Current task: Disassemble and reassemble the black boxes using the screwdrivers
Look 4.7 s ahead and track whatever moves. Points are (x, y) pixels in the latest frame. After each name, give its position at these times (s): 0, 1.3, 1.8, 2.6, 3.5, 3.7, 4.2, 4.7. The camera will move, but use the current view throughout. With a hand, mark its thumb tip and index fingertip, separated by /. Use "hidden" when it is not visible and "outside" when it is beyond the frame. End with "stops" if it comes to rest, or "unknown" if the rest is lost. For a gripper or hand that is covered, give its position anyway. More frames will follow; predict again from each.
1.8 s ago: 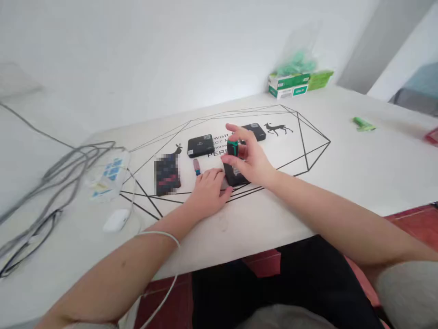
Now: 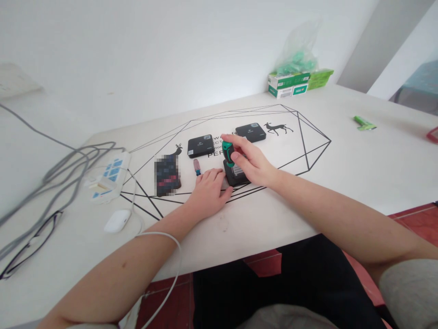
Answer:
green and black screwdriver: (229, 154) (227, 154) (232, 152) (228, 153) (233, 150) (242, 142) (260, 128) (256, 128)
right hand: (234, 154)/(220, 140) (234, 154)/(219, 141) (231, 153)/(229, 139) (231, 158)/(219, 142) (229, 157)/(226, 135) (236, 145)/(237, 123) (255, 130)/(256, 109) (251, 132)/(253, 110)

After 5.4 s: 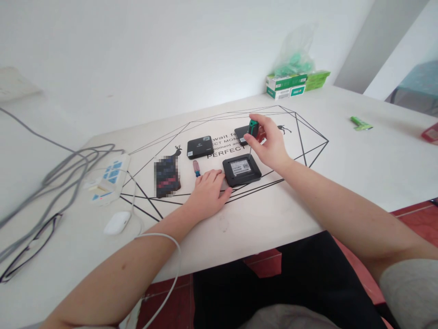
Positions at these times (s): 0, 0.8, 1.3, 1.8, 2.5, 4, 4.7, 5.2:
green and black screwdriver: (253, 133) (246, 135) (248, 135) (250, 131) (244, 132) (250, 135) (248, 134) (244, 138)
left hand: (228, 188)/(227, 177) (228, 189)/(227, 178) (230, 184)/(225, 173) (226, 157)/(224, 161) (233, 173)/(230, 164) stops
right hand: (247, 137)/(248, 116) (241, 135)/(242, 123) (250, 127)/(244, 123) (243, 124)/(245, 124) (241, 136)/(241, 125) (238, 140)/(247, 125) (239, 137)/(242, 123) (247, 131)/(238, 123)

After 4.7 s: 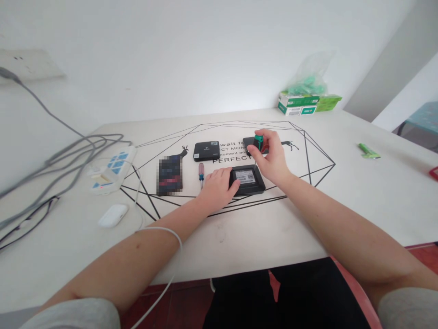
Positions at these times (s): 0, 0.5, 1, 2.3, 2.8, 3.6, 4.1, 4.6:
green and black screwdriver: (258, 145) (254, 149) (255, 148) (259, 148) (263, 144) (250, 153) stops
flat black box: (247, 180) (248, 180) (247, 180) (247, 179) (252, 185) (258, 190) stops
left hand: (236, 180)/(232, 171) (237, 180)/(233, 170) (236, 180)/(232, 170) (244, 193)/(234, 169) (248, 203)/(240, 174) (254, 215)/(245, 177) (248, 192)/(242, 176) (248, 193)/(242, 175)
right hand: (250, 147)/(254, 135) (258, 143)/(250, 134) (263, 143)/(254, 131) (248, 152)/(255, 133) (258, 146)/(261, 128) (246, 158)/(248, 137) (243, 157)/(245, 141) (243, 162)/(249, 142)

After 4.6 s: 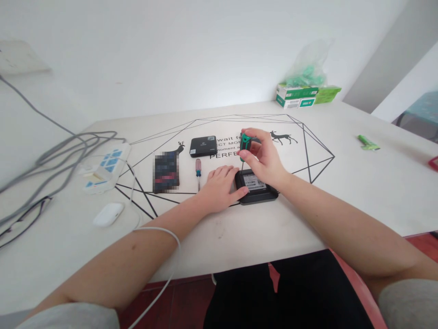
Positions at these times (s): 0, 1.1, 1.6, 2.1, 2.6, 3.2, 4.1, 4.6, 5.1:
right hand: (240, 156)/(246, 136) (244, 147)/(245, 134) (243, 153)/(243, 137) (239, 154)/(237, 136) (244, 147)/(244, 135) (245, 149)/(239, 138) (240, 153)/(240, 137) (250, 144)/(243, 134) (249, 147)/(248, 135)

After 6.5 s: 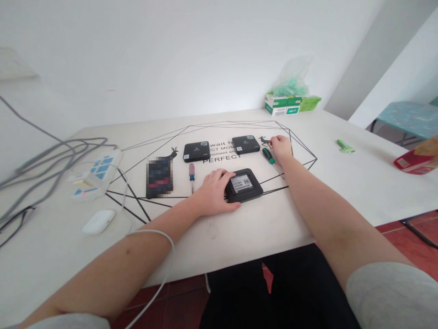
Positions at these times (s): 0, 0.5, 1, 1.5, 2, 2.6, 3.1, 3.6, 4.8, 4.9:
flat black box: (244, 185) (242, 184) (242, 182) (221, 173) (235, 172) (234, 175) (228, 171) (226, 166) (222, 152) (222, 152)
left hand: (238, 204)/(236, 176) (239, 203)/(235, 173) (238, 196)/(234, 167) (233, 184)/(214, 153) (236, 188)/(229, 156) (235, 188)/(230, 169) (231, 182)/(221, 169) (220, 178)/(220, 165) (223, 181)/(225, 170) (223, 180)/(226, 171)
right hand: (272, 141)/(269, 145) (271, 141)/(267, 145) (271, 141)/(268, 146) (270, 141)/(268, 146) (267, 135)/(268, 142) (232, 166)/(230, 165) (230, 179)/(227, 164) (231, 180)/(226, 160) (234, 164)/(231, 164) (232, 165)/(230, 164)

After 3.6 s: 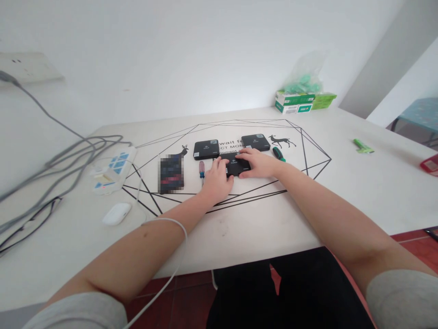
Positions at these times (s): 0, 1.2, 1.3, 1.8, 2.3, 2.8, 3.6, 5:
flat black box: (235, 164) (232, 150) (231, 150) (232, 148) stops
right hand: (240, 178)/(235, 158) (244, 162)/(240, 162) (242, 163)/(239, 162) (239, 166)/(235, 161) (237, 166)/(232, 163) (249, 153)/(248, 143) (248, 150)/(257, 140) (250, 157)/(261, 145)

